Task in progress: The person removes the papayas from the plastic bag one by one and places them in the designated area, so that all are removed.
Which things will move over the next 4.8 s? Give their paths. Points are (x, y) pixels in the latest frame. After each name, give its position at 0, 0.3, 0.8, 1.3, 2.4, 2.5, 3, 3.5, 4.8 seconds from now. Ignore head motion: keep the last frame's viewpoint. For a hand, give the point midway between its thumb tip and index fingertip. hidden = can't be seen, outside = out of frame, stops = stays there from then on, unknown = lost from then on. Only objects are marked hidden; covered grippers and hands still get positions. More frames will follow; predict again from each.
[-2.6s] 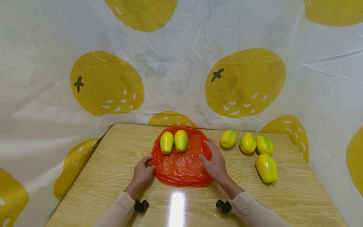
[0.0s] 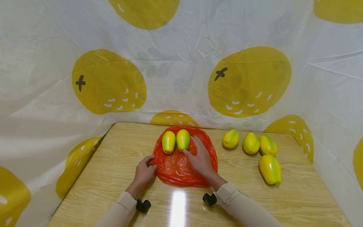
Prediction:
right hand: (191, 144) (190, 143) (187, 141) (185, 139) (183, 137) (183, 136) (182, 137) (184, 137) (191, 137)

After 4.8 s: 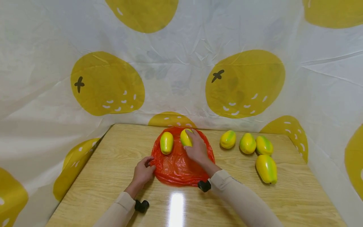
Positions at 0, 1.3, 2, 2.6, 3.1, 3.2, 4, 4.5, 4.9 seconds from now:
yellow-green papaya: (187, 139) (197, 145) (205, 147) (213, 148) (217, 148) (217, 148) (226, 149) (230, 149) (234, 150)
right hand: (189, 138) (198, 145) (207, 149) (214, 149) (219, 149) (220, 149) (227, 150) (232, 151) (236, 151)

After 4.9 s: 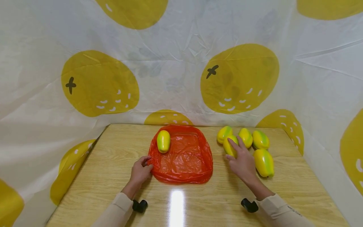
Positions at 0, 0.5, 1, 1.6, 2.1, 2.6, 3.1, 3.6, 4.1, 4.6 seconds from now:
yellow-green papaya: (231, 146) (233, 146) (236, 148) (238, 150) (240, 152) (240, 153) (240, 155) stops
right hand: (233, 147) (235, 147) (237, 149) (240, 151) (242, 152) (242, 153) stops

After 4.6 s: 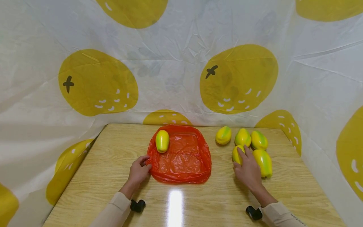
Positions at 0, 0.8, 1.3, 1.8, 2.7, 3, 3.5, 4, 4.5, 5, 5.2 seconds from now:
right hand: (241, 156) (240, 156) (239, 155) (227, 151) (206, 148) (199, 147) (188, 146) (180, 144) (176, 140) (169, 138) (169, 137)

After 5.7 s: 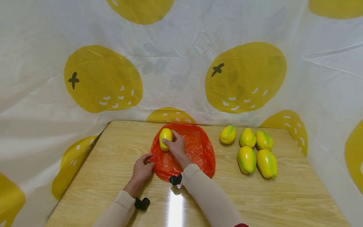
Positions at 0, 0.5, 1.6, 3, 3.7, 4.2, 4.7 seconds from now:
yellow-green papaya: (166, 139) (165, 139) (168, 140) (183, 142) (189, 143) (197, 145) (203, 146)
right hand: (171, 134) (169, 135) (175, 137) (189, 139) (197, 140) (205, 143) (210, 144)

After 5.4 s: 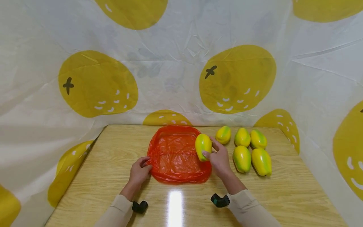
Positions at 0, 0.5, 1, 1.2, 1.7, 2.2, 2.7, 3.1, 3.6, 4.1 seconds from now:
yellow-green papaya: (204, 147) (209, 147) (214, 147) (216, 147) (218, 148) (218, 150) stops
right hand: (211, 145) (216, 145) (221, 145) (222, 145) (224, 147) (225, 148) (224, 149) stops

